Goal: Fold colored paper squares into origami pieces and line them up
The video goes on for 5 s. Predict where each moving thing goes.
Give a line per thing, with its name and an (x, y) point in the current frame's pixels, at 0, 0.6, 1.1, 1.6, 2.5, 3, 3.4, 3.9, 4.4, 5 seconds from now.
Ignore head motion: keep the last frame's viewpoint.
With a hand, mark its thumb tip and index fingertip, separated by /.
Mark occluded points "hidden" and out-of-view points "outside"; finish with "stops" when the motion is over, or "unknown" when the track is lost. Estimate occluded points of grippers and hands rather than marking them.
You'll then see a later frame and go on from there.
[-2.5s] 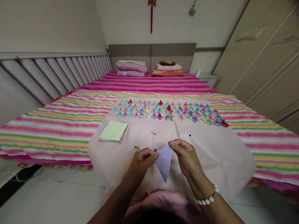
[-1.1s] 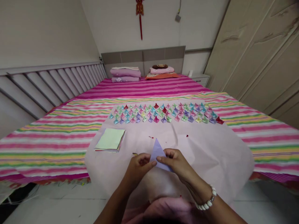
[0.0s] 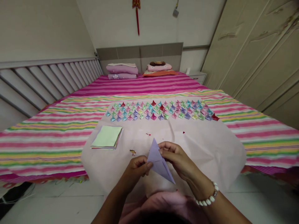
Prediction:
purple origami paper: (159, 161) (157, 153) (156, 160) (157, 162) (160, 160) (154, 148) (152, 153) (156, 151) (154, 154) (154, 155)
left hand: (152, 163)/(147, 172) (156, 155)/(155, 150) (153, 159)/(154, 147) (153, 156)/(155, 152) (155, 161)/(153, 158) (156, 155)/(155, 156) (145, 146)/(144, 144) (157, 162)/(155, 157) (155, 159)/(152, 144) (155, 160)/(156, 159)
right hand: (157, 150)/(157, 150) (154, 152)/(154, 157) (160, 156)/(153, 152) (162, 156)/(156, 154) (157, 152)/(159, 151) (154, 153)/(156, 157) (154, 158)/(156, 162) (155, 157)/(158, 161) (155, 159)/(160, 163) (156, 162)/(156, 162)

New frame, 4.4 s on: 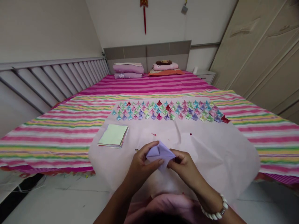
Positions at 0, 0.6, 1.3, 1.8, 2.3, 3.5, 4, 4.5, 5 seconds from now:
purple origami paper: (161, 154) (161, 156) (159, 155) (163, 152) (162, 146) (161, 153) (160, 155) (162, 164) (161, 162)
left hand: (162, 160)/(159, 144) (162, 161)/(164, 160) (162, 161)/(160, 152) (155, 150)/(144, 135) (164, 152)/(164, 154) (155, 153)/(158, 149) (160, 157)/(162, 160) (155, 159)/(162, 158) (161, 162)/(158, 155)
right hand: (162, 160)/(167, 165) (163, 163)/(164, 163) (161, 158)/(162, 161) (164, 152)/(166, 159) (165, 149)/(163, 152) (162, 155)/(163, 155) (162, 156)/(163, 158) (166, 161)/(165, 158) (168, 161)/(162, 151)

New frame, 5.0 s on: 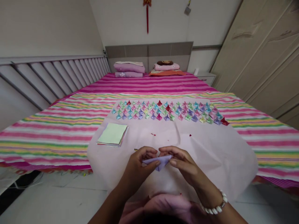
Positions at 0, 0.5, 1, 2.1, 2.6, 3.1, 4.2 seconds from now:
purple origami paper: (160, 162) (160, 164) (158, 155) (154, 152) (161, 163) (162, 165) (163, 166)
left hand: (160, 162)/(157, 155) (160, 158)/(159, 161) (160, 160)/(156, 150) (153, 154)/(150, 155) (156, 159)/(159, 159) (157, 161)/(159, 162) (159, 163)/(160, 165)
right hand: (168, 161)/(161, 151) (162, 158)/(163, 162) (162, 154)/(164, 157) (162, 158)/(168, 164) (162, 154)/(160, 158) stops

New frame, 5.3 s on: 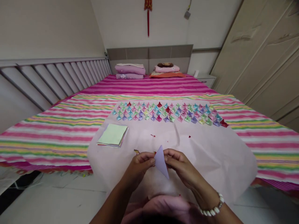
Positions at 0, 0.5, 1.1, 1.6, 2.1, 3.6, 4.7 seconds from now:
purple origami paper: (161, 162) (161, 154) (159, 154) (157, 154) (154, 154) (159, 156) (156, 158)
left hand: (156, 160)/(157, 158) (158, 155)/(153, 147) (162, 159)/(155, 148) (157, 159)/(157, 148) (158, 158)/(159, 145) (163, 166)/(161, 151) (155, 147)/(154, 158)
right hand: (162, 157)/(159, 159) (162, 155)/(160, 157) (163, 156)/(158, 155) (163, 157)/(156, 152) (160, 161)/(153, 153) (165, 154)/(161, 149) (154, 164)/(157, 173)

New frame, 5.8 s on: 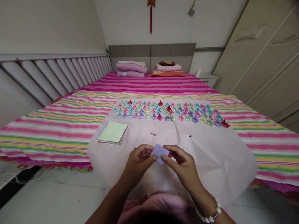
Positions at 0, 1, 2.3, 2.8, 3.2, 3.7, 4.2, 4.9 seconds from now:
purple origami paper: (160, 153) (162, 160) (162, 155) (162, 155) (161, 156) (161, 152) (163, 160) (160, 155)
left hand: (158, 156)/(156, 152) (157, 158)/(160, 158) (161, 164)/(158, 149) (154, 154)/(157, 160) (161, 157)/(158, 164) (160, 154)/(160, 156) (159, 159)/(162, 160) (156, 158)/(158, 152)
right hand: (163, 156)/(163, 147) (167, 162)/(165, 160) (162, 158)/(163, 144) (163, 155)/(164, 142) (161, 157)/(162, 143) (165, 153)/(166, 138) (164, 160)/(162, 149) (163, 155)/(164, 155)

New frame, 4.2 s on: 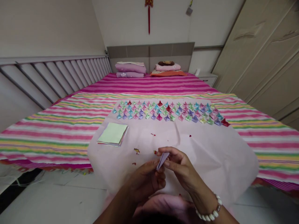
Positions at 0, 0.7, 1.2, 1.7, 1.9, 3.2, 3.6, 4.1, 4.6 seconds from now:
purple origami paper: (163, 161) (159, 156) (159, 157) (160, 164) (161, 162) (160, 160) (157, 160) (156, 162) (155, 159)
left hand: (158, 160)/(162, 161) (156, 159)/(157, 153) (157, 159)/(159, 155) (155, 162)/(160, 163) (159, 163)/(159, 164) (155, 157)/(159, 154) (157, 159)/(159, 159) (154, 151)/(153, 164) (154, 150)/(156, 160)
right hand: (164, 161)/(161, 149) (162, 156)/(163, 156) (160, 159)/(161, 157) (164, 162)/(164, 160) (164, 162)/(162, 159) (159, 159)/(161, 159) (158, 159)/(160, 162) (157, 159)/(160, 165) (158, 158)/(161, 162)

